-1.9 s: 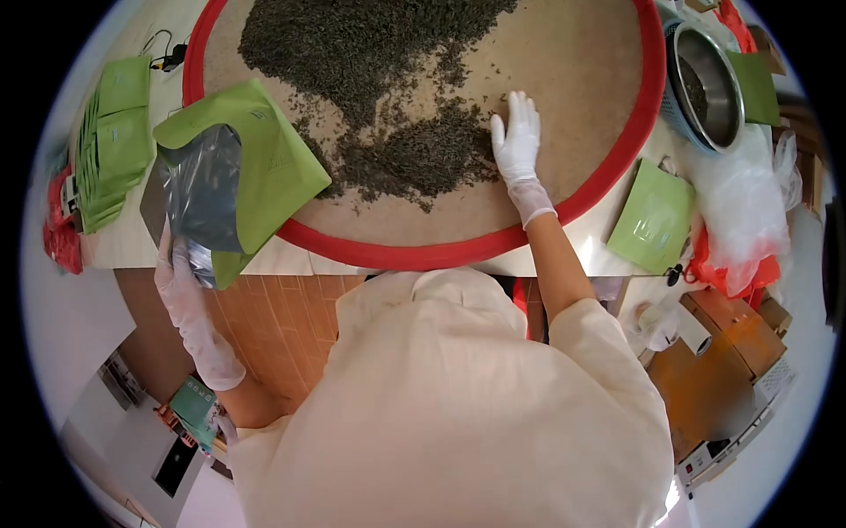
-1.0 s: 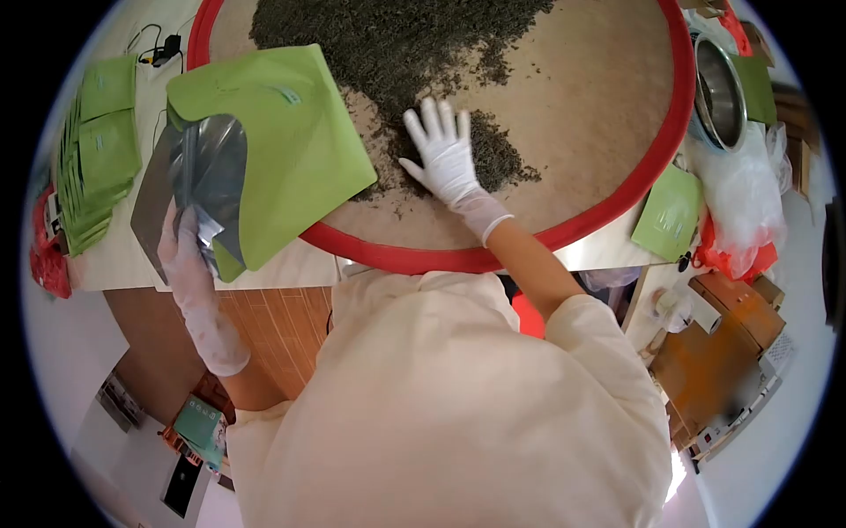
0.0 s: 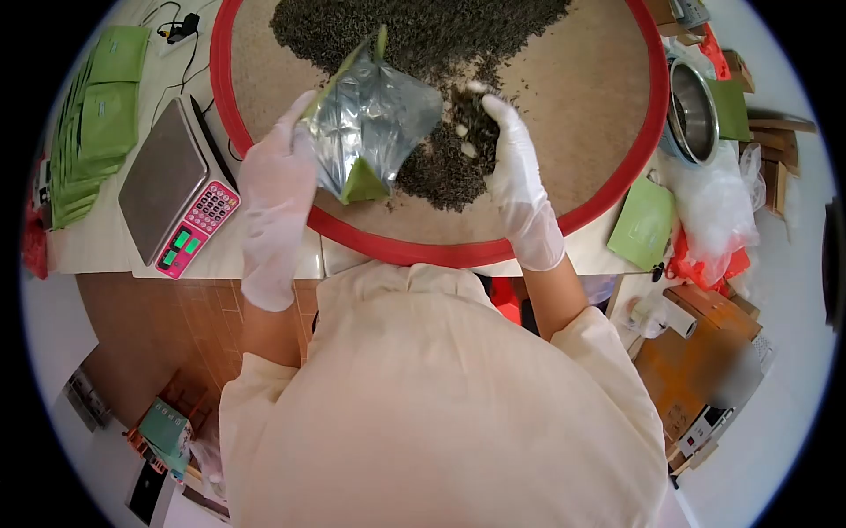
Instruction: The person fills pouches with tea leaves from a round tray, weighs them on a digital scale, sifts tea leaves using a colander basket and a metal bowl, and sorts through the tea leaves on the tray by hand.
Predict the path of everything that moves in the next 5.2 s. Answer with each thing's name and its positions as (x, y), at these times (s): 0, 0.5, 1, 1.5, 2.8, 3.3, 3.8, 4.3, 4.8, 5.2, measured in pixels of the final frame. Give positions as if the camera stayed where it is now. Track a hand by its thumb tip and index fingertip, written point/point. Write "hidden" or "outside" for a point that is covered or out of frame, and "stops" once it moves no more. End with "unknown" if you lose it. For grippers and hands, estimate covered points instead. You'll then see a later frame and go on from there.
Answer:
green foil-lined pouch: (370, 125) (386, 131) (298, 105) (245, 116) (302, 133) (356, 131) (400, 152) (354, 121) (284, 109) (258, 124)
small heap of dark tea leaves: (452, 152) (444, 157) (439, 159) (422, 160) (440, 159) (447, 166) (421, 115) (444, 161) (444, 161) (417, 155)
left hand: (297, 127)/(308, 98) (339, 119)/(337, 101) (225, 127)/(223, 121) (174, 156)/(174, 158) (223, 149)/(229, 147) (299, 127)/(284, 119) (370, 146)/(357, 128) (287, 128)/(290, 127) (213, 125)/(211, 110) (190, 156)/(188, 145)
right hand: (487, 98)/(470, 90) (387, 139)/(385, 105) (481, 149)/(504, 130) (377, 107)/(373, 79) (407, 196)/(390, 160) (477, 142)/(470, 140) (399, 139)/(414, 103) (543, 122)/(530, 99) (506, 92)/(532, 78) (382, 131)/(371, 106)

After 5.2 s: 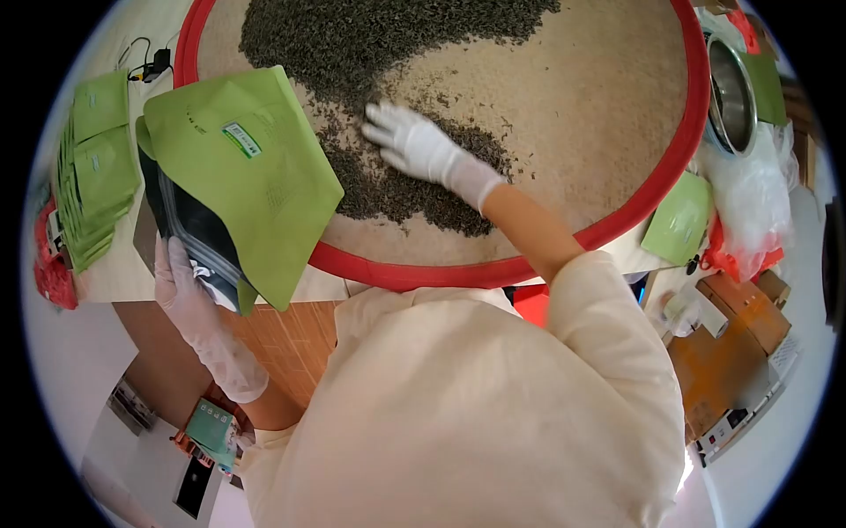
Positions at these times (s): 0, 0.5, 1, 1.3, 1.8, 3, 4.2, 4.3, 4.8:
green foil-lined pouch: (238, 185) (243, 186) (247, 196) (244, 201) (249, 203) (252, 209) (251, 202) stops
small heap of dark tea leaves: (423, 182) (427, 192) stops
right hand: (383, 149)/(366, 124) (437, 171)/(442, 143) (482, 187)/(500, 159) (417, 210)/(416, 181) (428, 202)/(434, 175) (403, 190)/(410, 184) (438, 193)/(446, 162) (413, 211)/(416, 180) (483, 231)/(487, 203)

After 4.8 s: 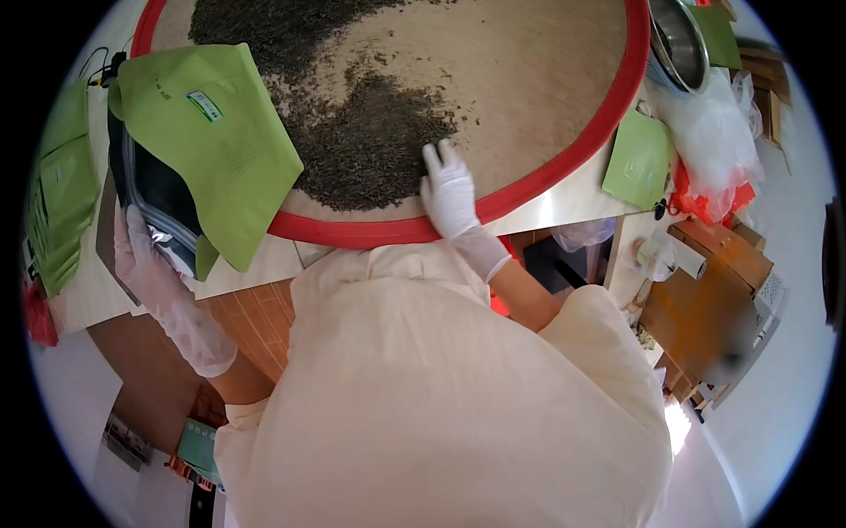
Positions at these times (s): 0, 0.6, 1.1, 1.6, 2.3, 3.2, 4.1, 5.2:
green foil-lined pouch: (201, 156) (197, 160) (194, 165) (185, 167) (161, 181) (183, 187) (237, 165) (190, 171)
small heap of dark tea leaves: (370, 148) (368, 149) (362, 148) (357, 151) (362, 138) (352, 172) (269, 269) (367, 146)
left hand: (134, 210)/(129, 198) (128, 214)/(123, 203) (126, 225)/(120, 210) (118, 233)/(115, 213) (103, 238)/(98, 216) (137, 229)/(118, 198) (166, 172)/(168, 153) (120, 229)/(124, 217)
right hand: (431, 177)/(432, 148) (387, 195)/(389, 171) (401, 154)/(400, 135) (372, 186)/(368, 139) (327, 211)/(307, 183) (340, 137)/(320, 140) (210, 164)/(187, 148) (353, 189)/(350, 153)

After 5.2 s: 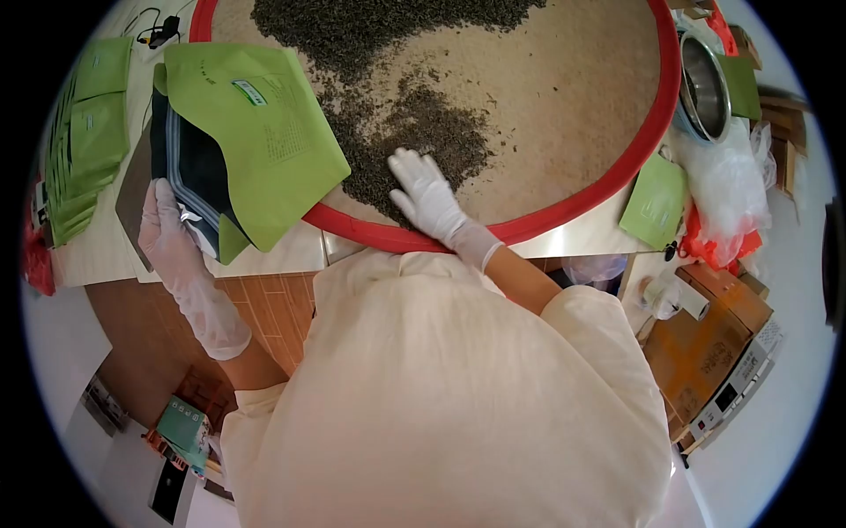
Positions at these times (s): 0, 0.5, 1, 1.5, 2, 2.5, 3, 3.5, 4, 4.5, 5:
green foil-lined pouch: (245, 145) (246, 148) (237, 151) (231, 157) (232, 153) (235, 152) (248, 138) (374, 134) (270, 123) (234, 146) (237, 143)
small heap of dark tea leaves: (412, 156) (410, 162) (417, 158) (417, 151) (414, 154) (418, 152) (408, 163) (358, 141) (407, 180) (412, 154) (415, 151)
left hand: (161, 185)/(165, 175) (164, 191)/(166, 181) (153, 203)/(158, 190) (144, 215)/(150, 197) (148, 208)/(152, 196) (150, 206)/(156, 191) (159, 188)/(163, 169) (302, 128)/(302, 104) (175, 158)/(180, 147) (147, 193)/(154, 181) (154, 192)/(160, 179)
right hand: (395, 194)/(397, 160) (434, 209)/(447, 173) (350, 213)/(347, 160) (355, 193)/(351, 178) (387, 184)/(399, 138) (346, 191)/(343, 171) (413, 130)/(401, 132) (356, 76)/(336, 75) (445, 126)/(433, 107) (389, 159)/(388, 142) (365, 154)/(369, 129)

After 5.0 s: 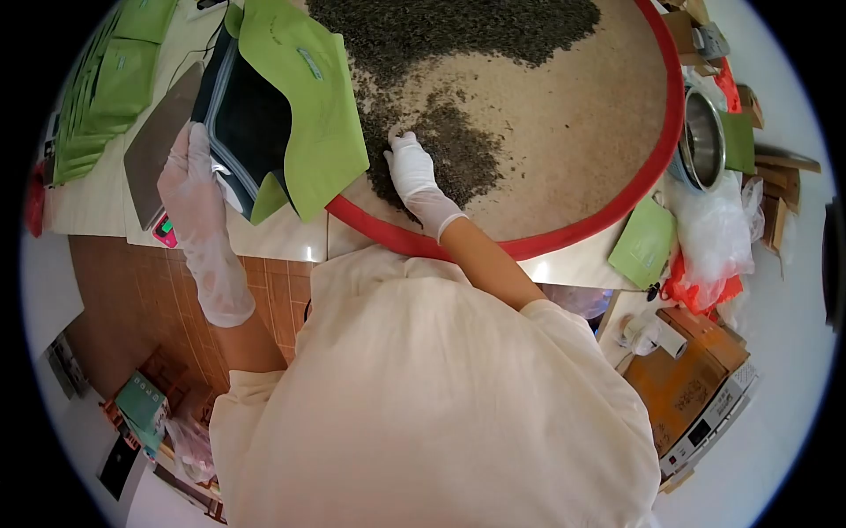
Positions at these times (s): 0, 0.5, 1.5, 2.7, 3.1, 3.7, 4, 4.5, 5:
green foil-lined pouch: (280, 111) (365, 101) (111, 143) (144, 156) stops
small heap of dark tea leaves: (434, 161) (432, 177) (413, 163) (399, 171) (359, 144) (358, 138) (358, 138) (359, 131) (363, 142)
left hand: (197, 126)/(202, 119) (299, 81)/(305, 53) (48, 210)/(53, 196) (111, 263)/(104, 251) (183, 268)/(182, 244) (279, 195)/(271, 173) (302, 181)/(279, 173) (304, 187)/(293, 187) (302, 185)/(288, 181)
right hand: (386, 156)/(395, 133) (451, 101)/(433, 96) (468, 146)/(495, 127) (471, 201)/(496, 178) (370, 153)/(381, 124) (540, 139)/(548, 120) (436, 99)/(431, 78) (353, 158)/(332, 146) (343, 106)/(331, 87)

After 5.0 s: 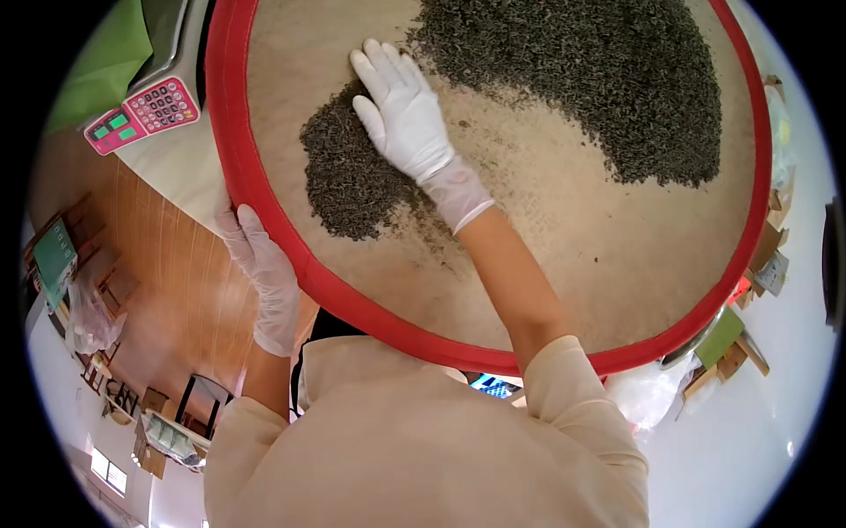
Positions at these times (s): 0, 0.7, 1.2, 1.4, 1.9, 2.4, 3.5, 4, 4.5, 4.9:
metal bowl: (687, 346) (687, 346) (687, 346) (687, 346) (698, 336) (694, 433) (585, 326) (543, 280) hidden hidden
blue plastic colander basket: (658, 342) (658, 342) (658, 342) (658, 342) (676, 305) (690, 389) hidden (614, 276) (576, 247) (576, 247)
small heap of dark tea leaves: (360, 165) (344, 196) (358, 205) (358, 205) (358, 205) (358, 205) (358, 205) (358, 205) (362, 211) (354, 214)
left hand: (242, 207)/(230, 179) (243, 205)/(231, 174) (257, 185)/(231, 161) (250, 193)/(215, 175) (258, 200)/(226, 180) (554, 299)/(562, 259) unknown
right hand: (361, 96)/(361, 55) (345, 197)/(326, 157) (667, 325)/(682, 316) (668, 396)/(673, 391) (648, 333)/(655, 333) (645, 450)/(648, 443) (525, 361)/(529, 348) (532, 328)/(532, 297) (385, 228)/(430, 218) (392, 202)/(392, 178)

